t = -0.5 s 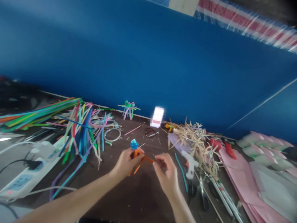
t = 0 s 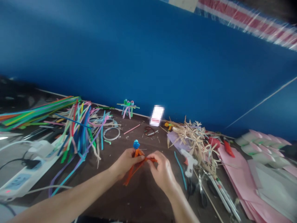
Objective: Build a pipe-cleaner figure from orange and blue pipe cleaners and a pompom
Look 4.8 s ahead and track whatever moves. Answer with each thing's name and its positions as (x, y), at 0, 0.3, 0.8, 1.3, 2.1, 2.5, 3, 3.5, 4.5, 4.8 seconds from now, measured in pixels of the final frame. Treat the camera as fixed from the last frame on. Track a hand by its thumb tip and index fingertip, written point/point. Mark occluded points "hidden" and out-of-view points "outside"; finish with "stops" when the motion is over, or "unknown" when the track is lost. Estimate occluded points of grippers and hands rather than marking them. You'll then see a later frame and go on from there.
right hand: (151, 160)/(147, 160) (151, 162)/(145, 158) (149, 162)/(147, 158) (150, 158)/(150, 160) (151, 162)/(145, 161) (152, 162)/(148, 153) (153, 163)/(148, 160) (152, 164)/(150, 161) (151, 159)/(149, 160) (150, 162)/(146, 158)

